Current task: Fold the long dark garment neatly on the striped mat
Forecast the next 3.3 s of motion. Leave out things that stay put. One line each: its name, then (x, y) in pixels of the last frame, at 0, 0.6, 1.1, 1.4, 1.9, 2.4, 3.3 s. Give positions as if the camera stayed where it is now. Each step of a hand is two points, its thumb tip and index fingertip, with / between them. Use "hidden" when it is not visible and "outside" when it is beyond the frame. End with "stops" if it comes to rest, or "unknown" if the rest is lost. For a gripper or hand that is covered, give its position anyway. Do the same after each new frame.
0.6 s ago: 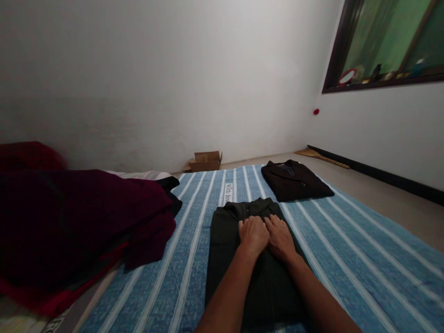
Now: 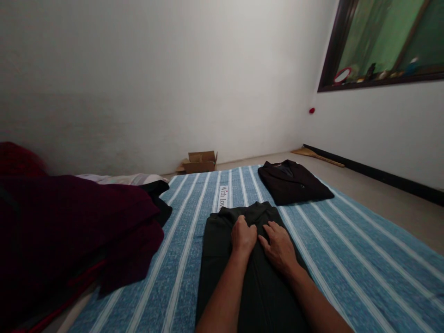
dark green collared garment: (248, 265) (248, 259) (248, 253) stops
left hand: (251, 227)/(246, 219) (249, 220)/(240, 213) (247, 217)/(241, 215) (250, 219)/(244, 216) stops
right hand: (261, 237)/(262, 227) (260, 235)/(261, 227) (261, 237)/(261, 226) (261, 237)/(261, 227) (261, 238)/(260, 228) (265, 214)/(258, 206) (267, 215)/(266, 217)

